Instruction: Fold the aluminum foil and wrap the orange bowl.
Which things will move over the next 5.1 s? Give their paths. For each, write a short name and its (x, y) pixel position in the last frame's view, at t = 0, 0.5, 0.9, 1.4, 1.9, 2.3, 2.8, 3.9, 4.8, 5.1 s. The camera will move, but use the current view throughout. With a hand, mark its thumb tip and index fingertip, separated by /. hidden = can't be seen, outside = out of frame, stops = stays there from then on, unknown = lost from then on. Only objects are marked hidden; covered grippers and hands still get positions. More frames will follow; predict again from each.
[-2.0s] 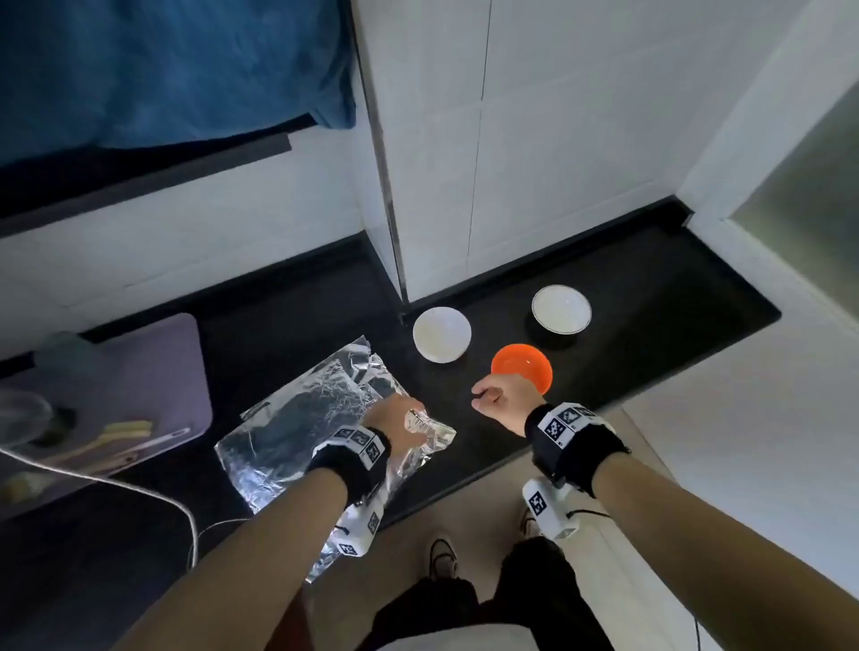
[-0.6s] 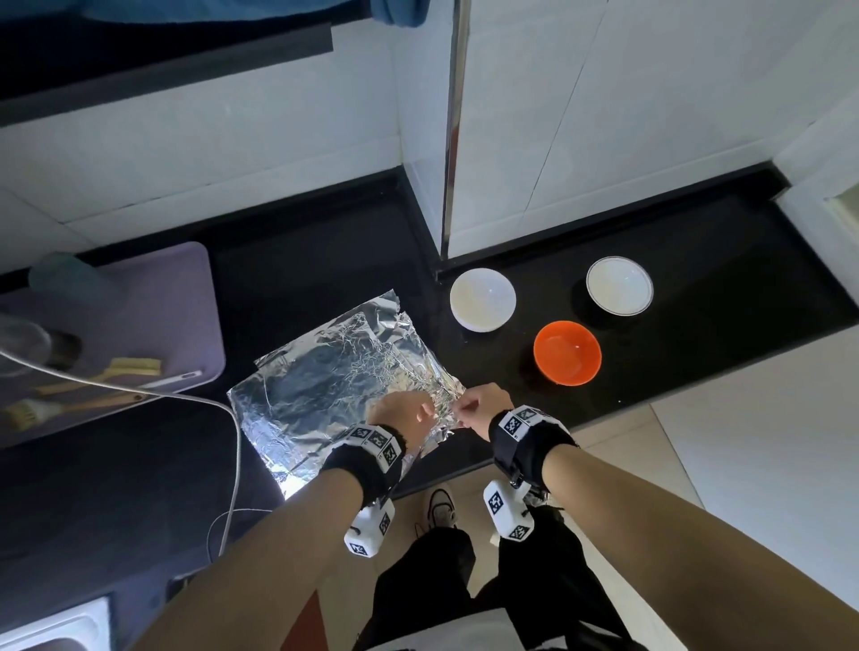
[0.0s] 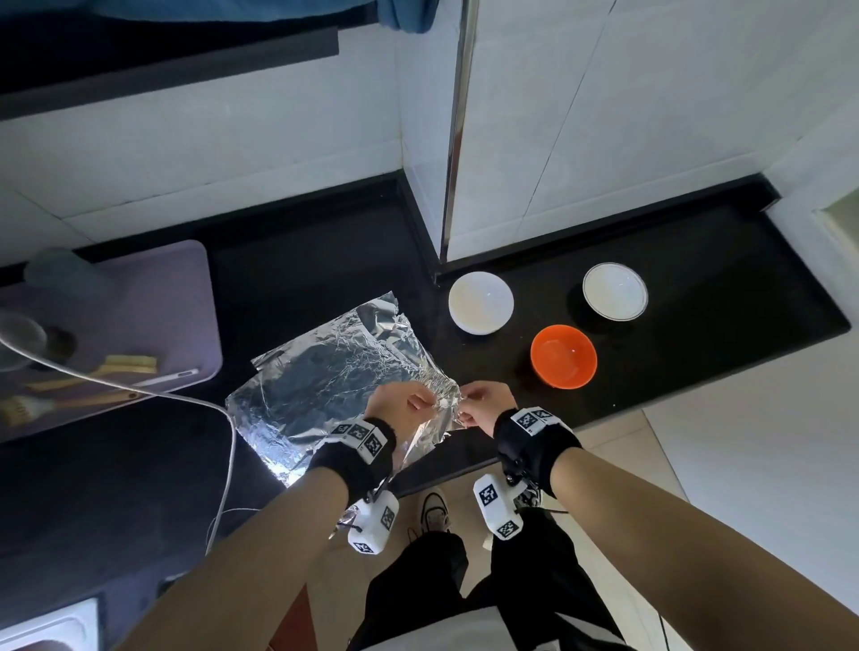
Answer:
aluminum foil sheet: hidden hidden (463, 379) (510, 365) (578, 379) (616, 398) (587, 407) (752, 300) (690, 386) (678, 380)
aluminum foil sheet: (338, 389) (349, 380) (362, 364) (415, 344) (528, 343) (563, 319) (624, 263) (465, 354) (491, 359) (491, 359)
left hand: (433, 410)/(434, 406) (432, 393)/(426, 390) (441, 336)/(442, 330) (478, 313)/(492, 309) (543, 310)/(566, 303) (571, 285)/(583, 240) (620, 255)/(633, 213) (562, 389)/(573, 361) (618, 343)/(613, 335) (608, 335)/(602, 337)
right hand: (462, 415)/(454, 406) (457, 382)/(466, 389) (502, 384)/(503, 388) (495, 411)/(468, 387) (558, 459)/(548, 430) (595, 473)/(587, 449) (609, 450)/(595, 420) (780, 373)/(774, 373) (755, 427)/(752, 433) (757, 417)/(757, 429)

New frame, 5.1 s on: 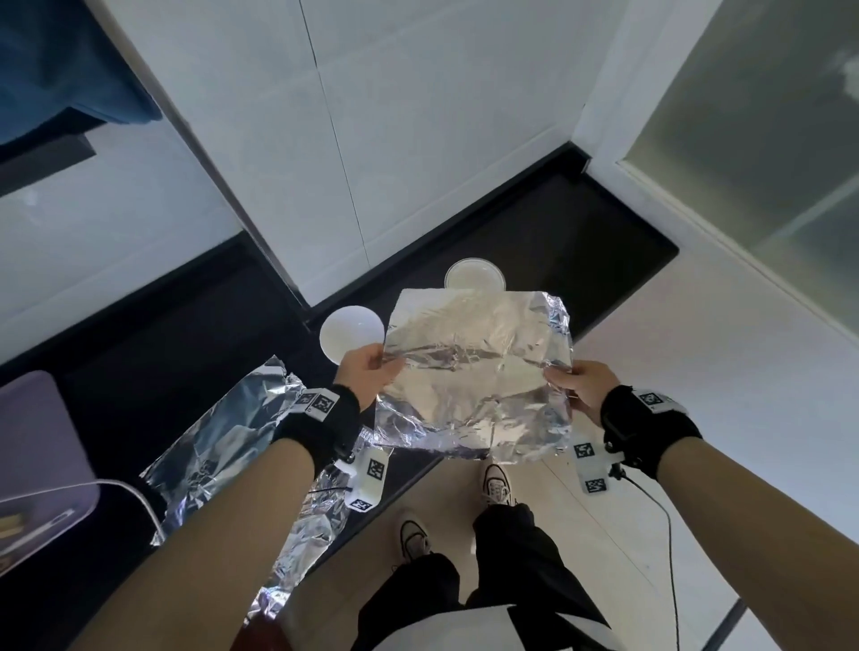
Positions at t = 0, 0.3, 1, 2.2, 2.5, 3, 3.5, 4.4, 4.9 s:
aluminum foil sheet: (474, 372) (474, 373) (462, 355) (474, 341) (477, 346) (478, 365) (463, 367) (465, 342) (458, 354)
left hand: (402, 361)/(398, 366) (405, 342)/(405, 350) (414, 305)/(417, 291) (404, 315)/(408, 330) (410, 320)/(412, 323) (414, 336)/(414, 348) (392, 340)/(397, 351) (410, 359)/(373, 343) (438, 373)/(436, 363)
right hand: (540, 372)/(546, 380) (547, 371)/(558, 354) (514, 335)/(516, 338) (544, 305)/(545, 322) (533, 320)/(533, 318) (535, 350)/(538, 346) (525, 355)/(524, 366) (523, 365)/(527, 335) (505, 418)/(501, 397)

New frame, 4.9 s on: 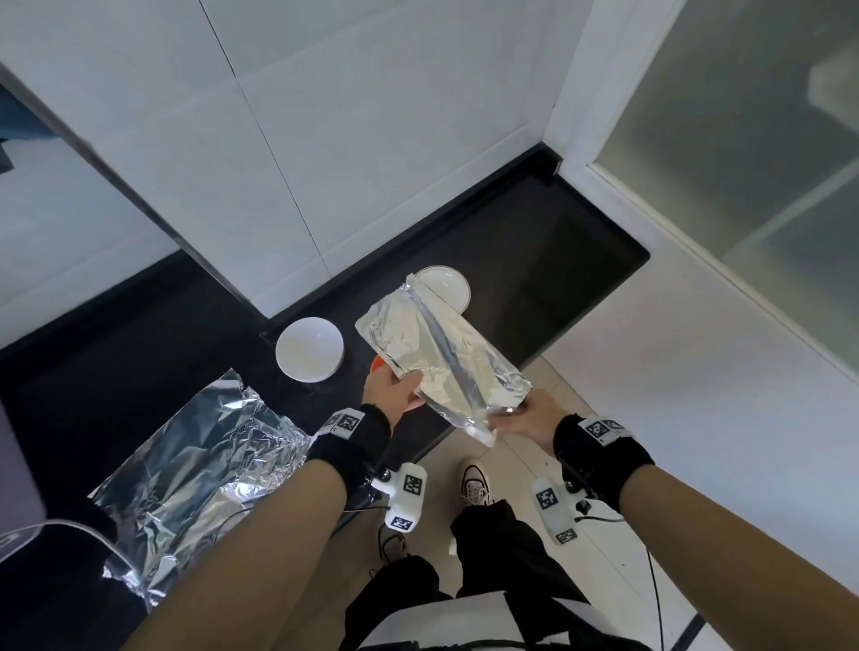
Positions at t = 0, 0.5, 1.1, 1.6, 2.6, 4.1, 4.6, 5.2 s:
aluminum foil sheet: (442, 356) (451, 367) (425, 370) (415, 351) (417, 382) (398, 370) (409, 368) (407, 383)
left hand: (419, 376)/(418, 364) (420, 371)/(424, 372) (399, 375)/(402, 376) (384, 368)/(385, 356) (393, 393)/(376, 354) (386, 397)/(368, 367) (425, 396)/(397, 346) (425, 405)/(391, 345)
right hand: (487, 427)/(485, 404) (464, 387)/(476, 377) (448, 359)/(461, 381) (452, 347)/(443, 342) (437, 379)/(442, 339) (429, 376)/(414, 340) (433, 390)/(416, 345) (420, 409)/(385, 331)

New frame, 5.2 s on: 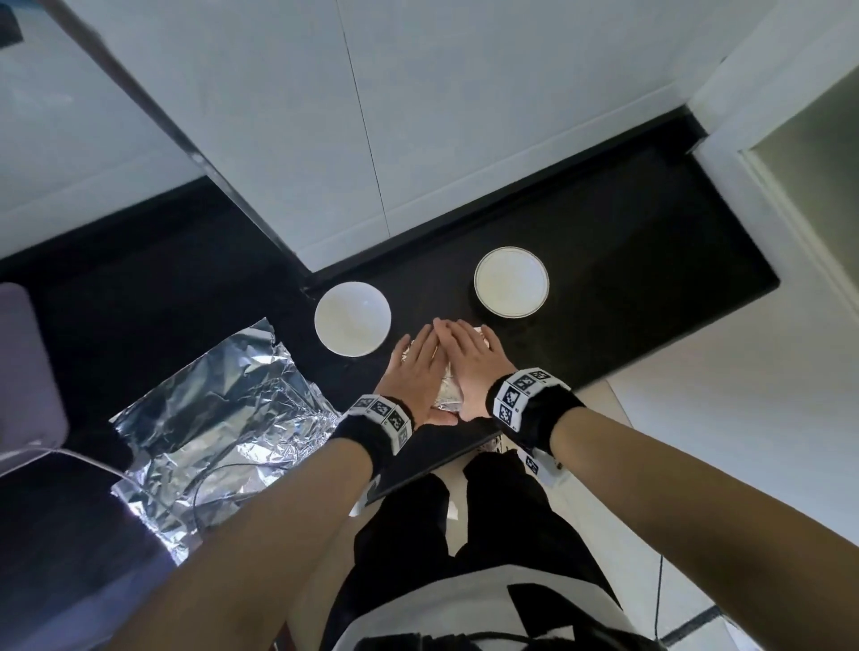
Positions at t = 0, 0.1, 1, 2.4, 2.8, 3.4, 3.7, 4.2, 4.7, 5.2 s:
aluminum foil sheet: (447, 385) (450, 385) (443, 378) (467, 371) (475, 375) (476, 371) (476, 373) (474, 367) (476, 324) (457, 281)
orange bowl: hidden hidden hidden hidden hidden hidden (485, 378) (485, 371) (481, 329) (457, 288)
left hand: (459, 417)/(442, 335) (461, 419)/(440, 334) (457, 425)/(429, 330) (479, 415)/(466, 324) (480, 410)/(466, 340) (481, 403)/(452, 332) (481, 403)/(450, 340) (457, 416)/(449, 319) (443, 368)/(482, 280) (442, 337)/(450, 229)
right hand: (452, 419)/(440, 319) (450, 421)/(447, 324) (446, 424)/(446, 329) (465, 415)/(472, 322) (474, 407)/(484, 319) (479, 398)/(496, 333) (477, 387)/(497, 354) (503, 404)/(510, 344) (473, 353)/(484, 291) (483, 281)/(474, 270)

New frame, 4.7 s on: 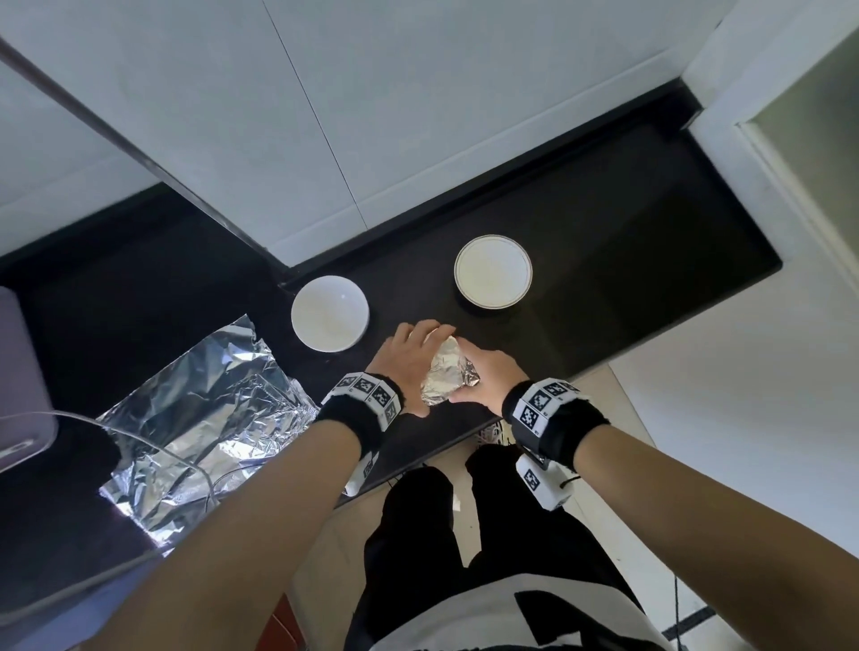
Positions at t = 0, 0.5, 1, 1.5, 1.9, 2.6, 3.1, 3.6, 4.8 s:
aluminum foil sheet: (447, 369) (421, 334) (412, 309) (417, 330) (416, 320) (427, 328) (411, 318) (418, 308) (436, 305)
orange bowl: (444, 370) (418, 336) (409, 312) (417, 331) (417, 325) (431, 350) (432, 344) (432, 329) (451, 307)
left hand: (424, 412)/(447, 330) (416, 383)/(409, 293) (416, 358)/(391, 265) (420, 378)/(392, 281) (430, 364)/(406, 292) (420, 312)/(414, 266) (425, 322)/(426, 284) (405, 283)/(438, 273) (425, 283)/(456, 259)
right hand: (448, 395)/(451, 340) (442, 331)/(436, 323) (441, 320)/(429, 313) (411, 333)/(411, 278) (416, 305)/(421, 280) (433, 299)/(427, 304) (438, 284)/(417, 296) (444, 257)/(401, 282) (445, 226)/(399, 284)

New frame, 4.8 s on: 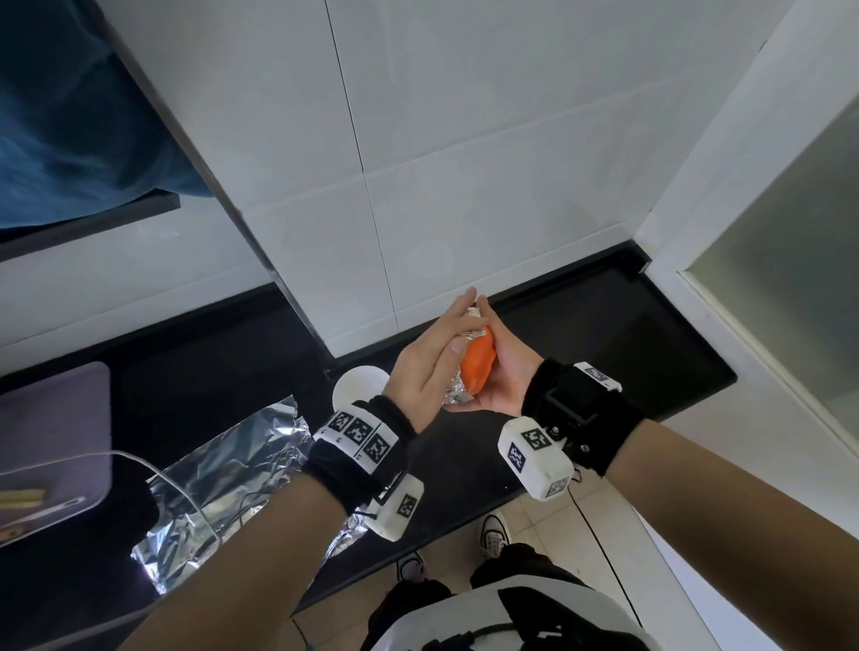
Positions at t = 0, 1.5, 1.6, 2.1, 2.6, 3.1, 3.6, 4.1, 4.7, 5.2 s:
aluminum foil sheet: (464, 357) (437, 403) (443, 404) (454, 373) (455, 366) (450, 383) (449, 370) (451, 359) (452, 374) (457, 364)
orange bowl: (476, 360) (456, 399) (460, 401) (458, 384) (455, 368) (450, 383) (449, 372) (451, 362) (452, 374) (457, 367)
left hand: (461, 337)/(484, 321) (463, 385)/(475, 356) (467, 388)/(479, 349) (484, 402)/(434, 315) (479, 399)/(428, 313) (437, 329)/(447, 345) (408, 319)/(447, 329) (402, 314)/(434, 314) (432, 316)/(453, 328) (430, 306)/(446, 295)
right hand: (477, 295)/(431, 339) (442, 339)/(428, 330) (450, 340)/(442, 325) (442, 319)/(446, 303) (455, 311)/(450, 335) (442, 331)/(431, 332) (458, 314)/(442, 330) (470, 311)/(453, 314) (436, 323)/(434, 330) (471, 315)/(447, 351)

